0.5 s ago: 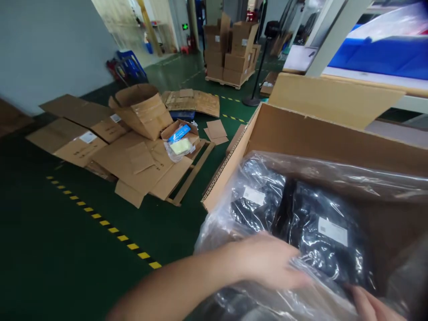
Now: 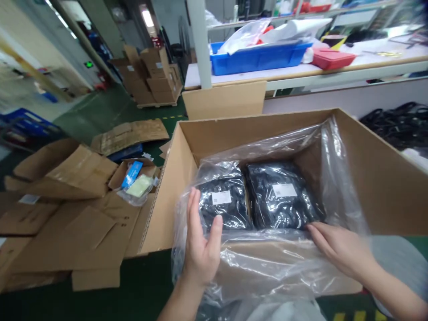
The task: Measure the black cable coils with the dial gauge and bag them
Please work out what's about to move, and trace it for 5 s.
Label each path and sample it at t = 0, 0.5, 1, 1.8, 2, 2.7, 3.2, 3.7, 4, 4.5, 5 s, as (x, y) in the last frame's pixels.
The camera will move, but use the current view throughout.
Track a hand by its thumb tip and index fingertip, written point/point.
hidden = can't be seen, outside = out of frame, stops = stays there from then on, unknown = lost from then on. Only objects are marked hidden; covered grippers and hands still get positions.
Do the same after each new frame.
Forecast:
labelled plastic bag of black cable coils: (284, 196) (284, 196) (284, 196) (284, 196) (284, 194) (284, 201) (272, 204) (268, 200) (267, 197) (270, 197) (265, 197)
left hand: (215, 216)/(199, 190) (249, 188)/(244, 181) (239, 196)/(234, 180) (252, 183)/(250, 170) (300, 182)/(295, 163) (287, 244)/(273, 238) (276, 246)/(261, 248) (275, 243)/(261, 244) (275, 241)/(261, 239) (273, 240)/(262, 233) (274, 243)/(265, 234)

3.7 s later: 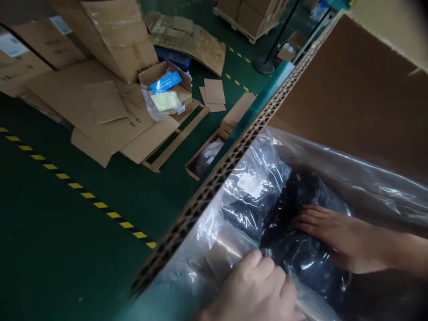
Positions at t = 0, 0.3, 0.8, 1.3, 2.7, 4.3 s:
labelled plastic bag of black cable coils: (309, 236) (313, 234) (315, 235) (317, 237) (323, 243) (329, 240)
left hand: (304, 309)/(282, 292) (306, 307)/(284, 284) (302, 303)/(290, 279) (303, 308)/(293, 284) (336, 216)/(341, 200) (347, 203)/(346, 193)
right hand: (322, 251)/(291, 226) (288, 238)/(279, 226) (266, 250)/(271, 248) (274, 223)/(271, 226) (330, 210)/(339, 205) (328, 231)/(333, 221)

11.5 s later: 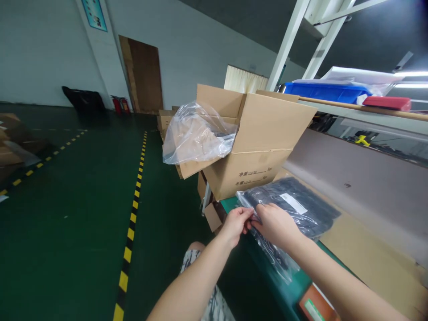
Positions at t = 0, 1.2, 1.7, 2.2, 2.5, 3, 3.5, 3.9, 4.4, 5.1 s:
left hand: (255, 207)/(253, 216) (254, 207)/(251, 213) (253, 205)/(255, 208) (237, 193)/(234, 194) (250, 224)/(250, 216) (267, 243)/(268, 234) (302, 295)/(301, 265) (271, 229)/(267, 214) (265, 219)/(259, 197) (257, 200)/(250, 192)
right hand: (258, 217)/(260, 219) (255, 214)/(257, 210) (255, 215)/(260, 213) (255, 217)/(259, 213) (254, 216)/(257, 211) (254, 215)/(256, 210) (254, 212)/(256, 208) (261, 201)/(269, 212) (266, 289)/(266, 257) (263, 247)/(281, 239)

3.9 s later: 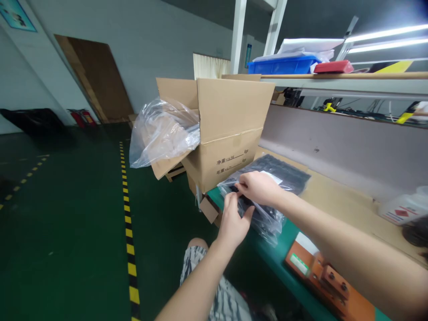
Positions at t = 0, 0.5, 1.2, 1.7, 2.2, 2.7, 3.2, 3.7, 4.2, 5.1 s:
clear zip bag of black cable coils: (267, 189) (266, 186) (264, 185) (262, 183) (261, 184) (260, 187) (266, 185) stops
bunch of black cable coils: hidden hidden hidden (242, 204) (240, 195) (236, 210) (230, 225) (245, 229) (249, 234) (240, 257)
left hand: (251, 206)/(246, 194) (246, 199)/(238, 180) (236, 184)/(230, 178) (232, 183)/(228, 179) (229, 178)/(226, 184) (220, 197)/(217, 209) (227, 207)/(226, 207) (241, 204)/(240, 204) (237, 201)/(246, 210) (224, 233)/(235, 233)
right hand: (238, 184)/(247, 192) (249, 259)/(249, 232) (247, 224)/(262, 213) (246, 219)/(254, 214) (256, 204)/(257, 210) (247, 219)/(250, 228) (219, 239)/(214, 247) (241, 233)/(244, 224) (243, 236)/(250, 225) (232, 269)/(245, 240)

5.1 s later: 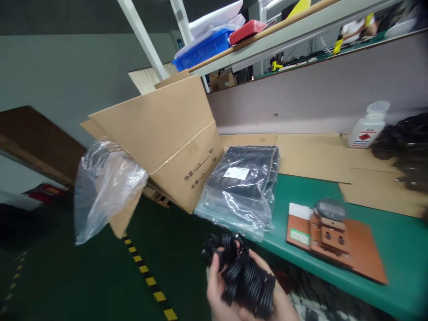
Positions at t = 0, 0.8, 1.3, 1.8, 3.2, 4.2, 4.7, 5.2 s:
bunch of black cable coils: (241, 272) (342, 153) (352, 162) (344, 165) stops
single black cable coil: hidden hidden (296, 186) (296, 186) (296, 186) (318, 171) (327, 200) (275, 224)
left hand: (217, 254)/(228, 247) (337, 140)/(333, 142) (349, 158)/(340, 157) (249, 240)/(252, 237) (209, 211)/(200, 201) (286, 217)/(284, 203) (275, 211)/(265, 196) (292, 213)/(286, 204)
right hand: (236, 292)/(241, 247) (365, 150)/(346, 160) (363, 164)/(361, 165) (336, 176)/(336, 179) (303, 162)/(302, 160) (325, 173)/(317, 162) (339, 208)/(325, 188) (292, 218)/(279, 204)

